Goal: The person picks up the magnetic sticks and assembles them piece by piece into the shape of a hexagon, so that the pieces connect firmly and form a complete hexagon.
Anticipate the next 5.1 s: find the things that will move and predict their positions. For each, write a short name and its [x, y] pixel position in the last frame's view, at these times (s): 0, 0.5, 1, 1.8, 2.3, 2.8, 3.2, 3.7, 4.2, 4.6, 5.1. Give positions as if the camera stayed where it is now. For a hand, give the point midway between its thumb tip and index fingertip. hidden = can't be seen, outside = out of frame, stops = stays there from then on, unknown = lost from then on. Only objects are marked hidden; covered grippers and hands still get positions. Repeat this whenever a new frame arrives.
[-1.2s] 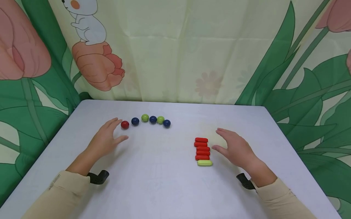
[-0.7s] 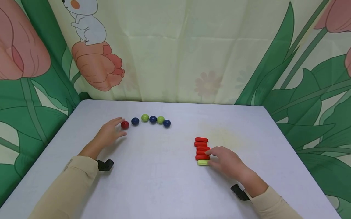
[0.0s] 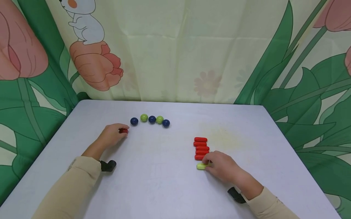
red magnetic ball: [124, 131] [133, 141] [145, 148] [148, 150] [148, 151] [143, 150] [137, 151] hidden hidden hidden hidden
yellow-green magnetic stick: [202, 167] [186, 164] [171, 153] [161, 150] [158, 150] [153, 150] [147, 150] [146, 149] [145, 148] [144, 147] [143, 145]
dark blue magnetic ball: [166, 123] [166, 123] [166, 123] [166, 123] [166, 123] [166, 123] [166, 123] [166, 123] [165, 125] [166, 128] [165, 132]
left hand: [129, 132] [138, 142] [150, 150] [153, 153] [154, 153] [150, 152] [145, 152] [147, 151] [147, 150] [145, 149] [145, 147]
right hand: [206, 168] [189, 165] [172, 154] [163, 151] [160, 151] [161, 148] [168, 139] [170, 124] [168, 124] [167, 127] [166, 131]

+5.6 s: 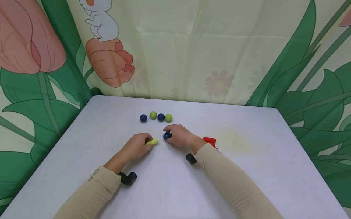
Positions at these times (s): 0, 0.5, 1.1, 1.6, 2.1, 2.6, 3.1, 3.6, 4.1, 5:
yellow-green magnetic stick: [152, 142] [154, 143] [153, 144] [153, 144] [153, 144] [152, 146] [151, 149] [150, 152] stops
dark blue magnetic ball: [167, 136] [162, 139] [162, 140] [161, 140] [162, 140] [162, 140] [160, 141] stops
red magnetic stick: [209, 139] [209, 139] [209, 139] [209, 139] [209, 139] [209, 139] [209, 139] [200, 136] [177, 140] [168, 141]
left hand: [154, 144] [155, 145] [154, 146] [154, 146] [155, 145] [163, 141] stops
right hand: [167, 136] [163, 138] [163, 139] [163, 141] [174, 135] [208, 134] [213, 139] [203, 137] [180, 140] [170, 141]

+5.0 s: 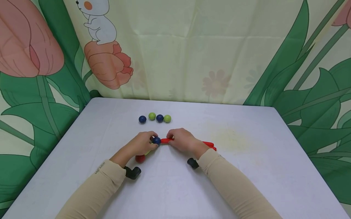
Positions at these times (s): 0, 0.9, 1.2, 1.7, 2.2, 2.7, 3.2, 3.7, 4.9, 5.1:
red magnetic ball: [140, 158] [138, 158] [138, 157] [136, 158] [134, 158] stops
yellow-green magnetic stick: [148, 153] [146, 151] [145, 151] [142, 152] stops
red magnetic stick: [166, 141] [164, 140] [164, 140] [161, 139] [157, 138] stops
light green magnetic ball: [167, 119] [167, 119] [167, 119] [167, 119] [167, 119] [167, 119] [166, 122] [168, 127] [166, 139] [166, 138]
right hand: [169, 141] [180, 136] [193, 136] [193, 132] [179, 124] [169, 119] [168, 121] [169, 126] [166, 138] [166, 137]

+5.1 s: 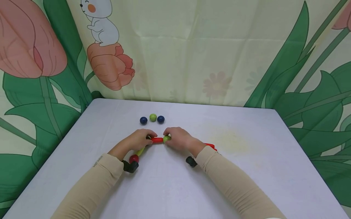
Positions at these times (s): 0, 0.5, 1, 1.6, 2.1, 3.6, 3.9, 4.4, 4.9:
red magnetic ball: [134, 159] [135, 161] [136, 165] stops
red magnetic stick: [210, 145] [210, 145] [210, 145] [210, 145] [206, 145] [177, 140] [174, 140] [172, 140] [171, 139]
right hand: [167, 139] [166, 139] [167, 139] [184, 134] [205, 142] [181, 140] [177, 140] stops

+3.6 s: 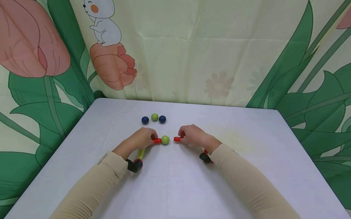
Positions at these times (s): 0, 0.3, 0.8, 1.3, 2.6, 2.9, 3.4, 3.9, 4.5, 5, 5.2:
red magnetic ball: [139, 164] [139, 164] [139, 164] [137, 165] [137, 177] stops
yellow-green magnetic stick: [141, 154] [141, 154] [141, 154] [140, 152] [135, 167] stops
red magnetic stick: [157, 141] [157, 141] [156, 141] [157, 141] [142, 148] stops
light green magnetic ball: [165, 140] [165, 140] [165, 140] [163, 140] [154, 140] [154, 138] [154, 139] hidden hidden [151, 145] [150, 145]
red magnetic stick: [178, 139] [175, 139] [173, 139] [172, 138] [160, 137] [160, 136] [159, 138] [160, 139] stops
dark blue magnetic ball: [162, 119] [162, 119] [162, 119] [162, 119] [162, 119] [161, 119] [162, 119] [165, 124] [171, 136] [172, 142] [171, 144]
right hand: [182, 140] [178, 140] [177, 139] [176, 138] [167, 121] [166, 119] [162, 119] [167, 122] [172, 135] [172, 141] [172, 143]

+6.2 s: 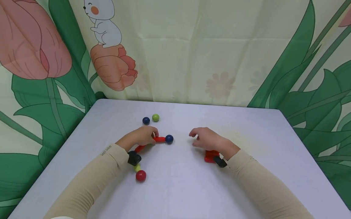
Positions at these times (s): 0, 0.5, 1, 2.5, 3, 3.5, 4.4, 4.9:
red magnetic ball: [141, 176] [147, 176] [146, 176] [149, 176] stops
dark blue magnetic ball: [169, 139] [164, 136] [165, 139] [162, 142] stops
red magnetic stick: [211, 151] [211, 151] [212, 150] [187, 142] [174, 143] [170, 142] stops
left hand: [158, 142] [154, 142] [155, 142] [152, 144] [152, 145] [152, 144] [158, 141] [165, 144]
right hand: [193, 140] [211, 147] [215, 150] [190, 143] [176, 144] [173, 144] [180, 139] [176, 126]

